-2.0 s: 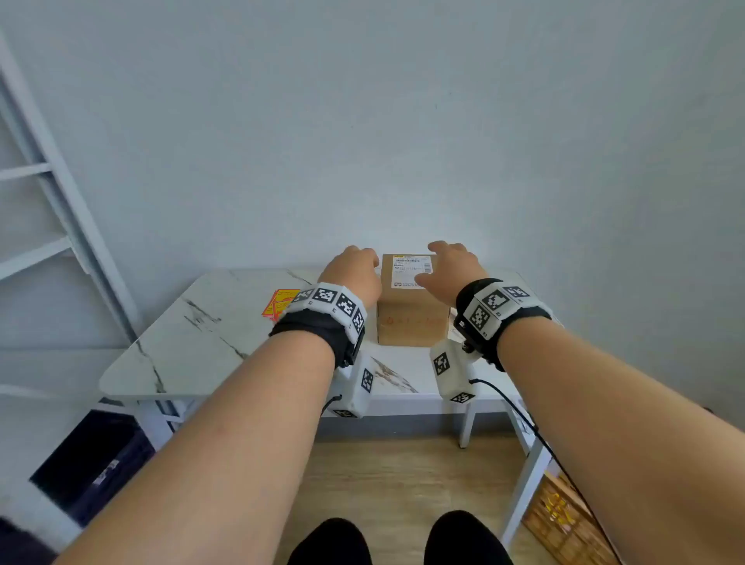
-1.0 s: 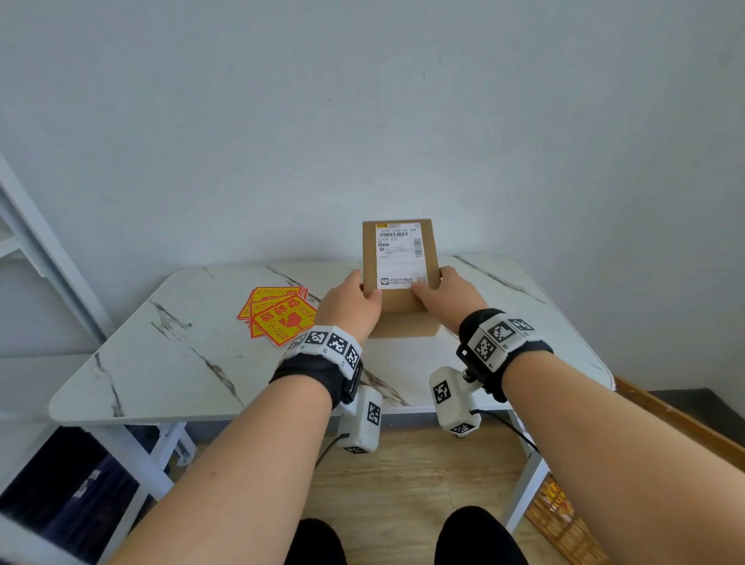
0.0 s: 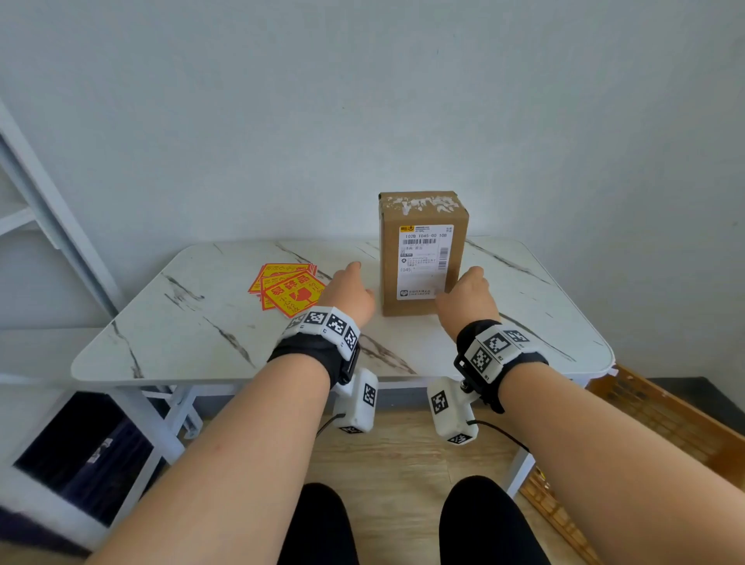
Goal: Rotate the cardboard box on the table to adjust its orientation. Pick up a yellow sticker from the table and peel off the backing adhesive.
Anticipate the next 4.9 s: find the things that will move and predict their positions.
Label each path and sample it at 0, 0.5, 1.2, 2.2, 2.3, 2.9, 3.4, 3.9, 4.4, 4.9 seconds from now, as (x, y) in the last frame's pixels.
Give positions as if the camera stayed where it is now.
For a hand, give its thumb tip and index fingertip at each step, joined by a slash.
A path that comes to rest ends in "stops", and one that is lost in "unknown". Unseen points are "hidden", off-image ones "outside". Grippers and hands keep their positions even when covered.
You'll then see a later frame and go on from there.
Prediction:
yellow and red fragile sticker: (296, 294) (296, 294) (298, 302) (335, 328) (330, 332) (320, 331) (319, 326) (318, 326) (323, 325) (331, 302)
left hand: (365, 287)/(356, 261) (281, 326)/(291, 303) (275, 330)/(294, 311) (324, 331)/(316, 346) (324, 331)/(315, 349) (314, 334)/(311, 348) (317, 325)/(316, 340) (312, 344)/(311, 344) (312, 347)/(313, 352) (272, 327)/(273, 339)
right hand: (448, 293)/(459, 284) (350, 312)/(337, 296) (324, 322)/(313, 316) (356, 338)/(349, 334) (342, 345)/(336, 340) (317, 347)/(336, 346) (318, 344)/(330, 352) (316, 346)/(331, 349) (326, 349)/(327, 349) (367, 302)/(364, 304)

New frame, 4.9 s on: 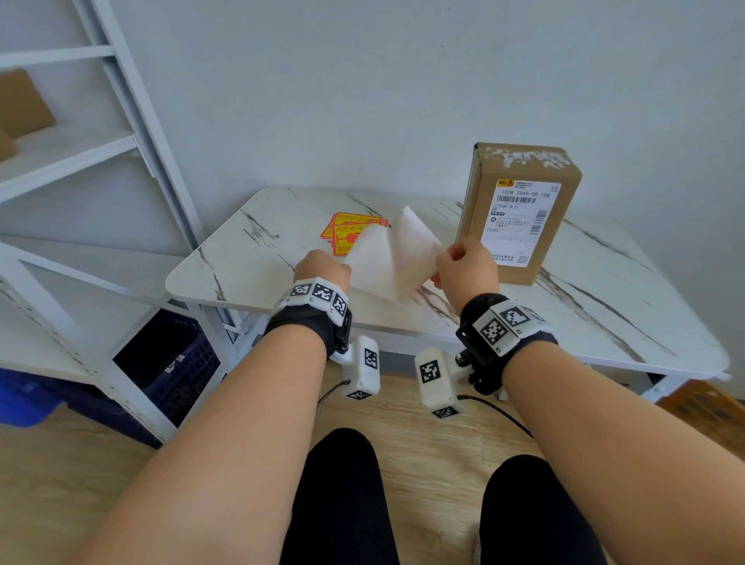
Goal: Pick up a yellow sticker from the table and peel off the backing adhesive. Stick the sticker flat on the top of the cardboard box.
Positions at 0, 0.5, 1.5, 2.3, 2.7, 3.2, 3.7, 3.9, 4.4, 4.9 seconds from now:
yellow and red fragile sticker: (416, 250) (421, 218) (443, 239) (479, 170) (526, 132) (529, 135) (526, 143) (527, 143) (523, 148) (526, 153)
white sticker backing paper: (370, 261) (356, 267) hidden hidden hidden hidden hidden hidden hidden hidden
left hand: (344, 273)/(344, 284) (313, 277)/(315, 285) (430, 240)/(424, 236) (442, 184)/(441, 193) (487, 146)/(461, 131) (494, 141)/(470, 128) (496, 151)/(476, 133) (495, 150)/(477, 134) (492, 151)/(478, 133) (493, 152)/(509, 159)
right hand: (445, 259)/(442, 261) (456, 237)/(448, 237) (468, 230)/(467, 221) (522, 190)/(527, 182) (569, 154)/(552, 147) (573, 145)/(555, 142) (575, 155)/(555, 149) (575, 156)/(556, 149) (571, 157)/(554, 155) (572, 164)/(559, 162)

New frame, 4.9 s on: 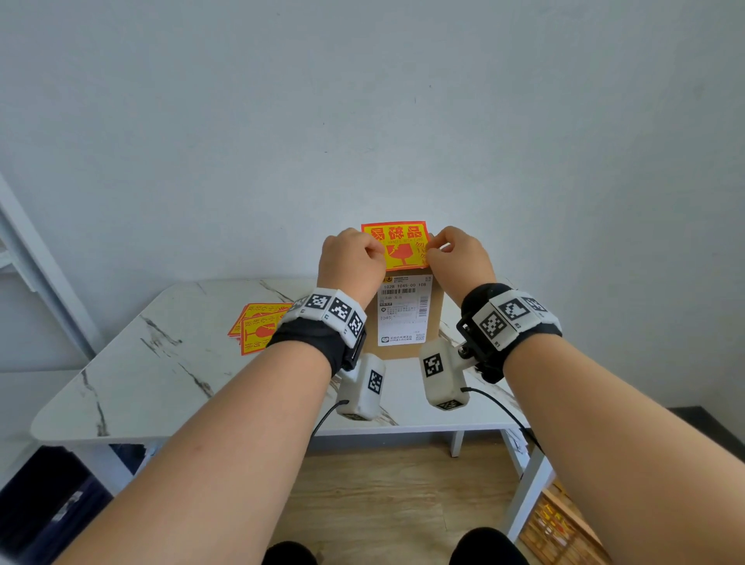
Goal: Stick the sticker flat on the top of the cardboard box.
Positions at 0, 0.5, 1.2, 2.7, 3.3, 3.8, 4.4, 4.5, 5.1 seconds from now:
brown cardboard box with shipping label: (403, 298) (403, 298) (403, 298) (403, 298) (400, 301) (403, 308) (406, 314) stops
yellow and red fragile sticker: (397, 246) (395, 244) (395, 246) (396, 248) (397, 259) (401, 270) (406, 281) stops
left hand: (368, 249)/(386, 252) (390, 251)/(388, 246) (381, 267)/(379, 245) (379, 241)/(386, 240) (385, 246)/(388, 236) (383, 254)/(376, 240) (384, 265)/(399, 245) (386, 263)/(401, 248) (381, 267)/(396, 252)
right hand: (437, 252)/(426, 250) (418, 248)/(421, 253) (397, 263)/(419, 248) (418, 240)/(402, 241) (420, 237)/(396, 236) (419, 244)/(394, 242) (427, 250)/(410, 250) (434, 251)/(413, 250) (437, 255)/(418, 251)

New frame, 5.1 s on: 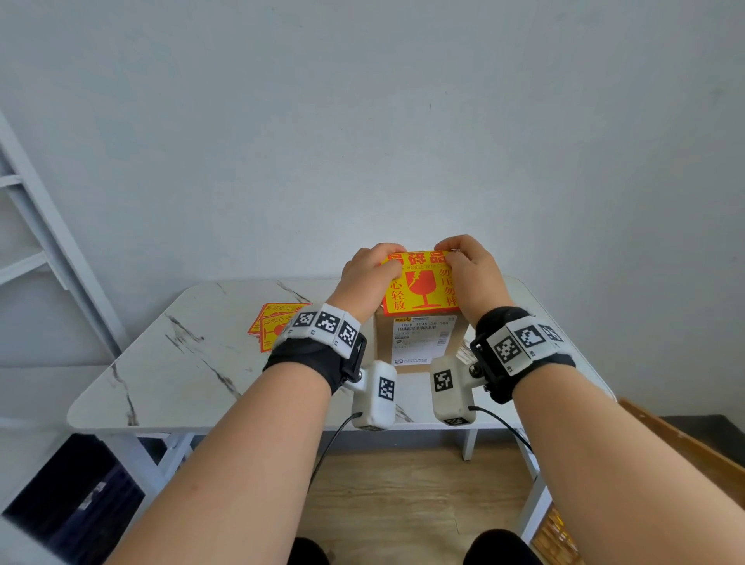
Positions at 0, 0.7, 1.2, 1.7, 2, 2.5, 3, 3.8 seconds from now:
brown cardboard box with shipping label: (420, 313) (416, 307) (416, 308) (416, 310) (417, 308) (414, 302) (400, 259) (397, 248)
yellow and red fragile sticker: (420, 282) (414, 271) (416, 263) (416, 266) (419, 259) (417, 254) (399, 216) (396, 212)
left hand: (398, 268)/(413, 252) (389, 250)/(373, 257) (394, 256)/(390, 241) (402, 267)/(391, 244) (399, 258)/(387, 244) (403, 279)/(390, 305) (385, 253)/(376, 274) (372, 276)/(363, 272)
right hand: (453, 256)/(434, 252) (448, 240)/(448, 227) (438, 251)/(449, 237) (442, 257)/(438, 240) (444, 251)/(464, 234) (420, 314)/(439, 290) (424, 278)/(428, 263) (411, 280)/(431, 266)

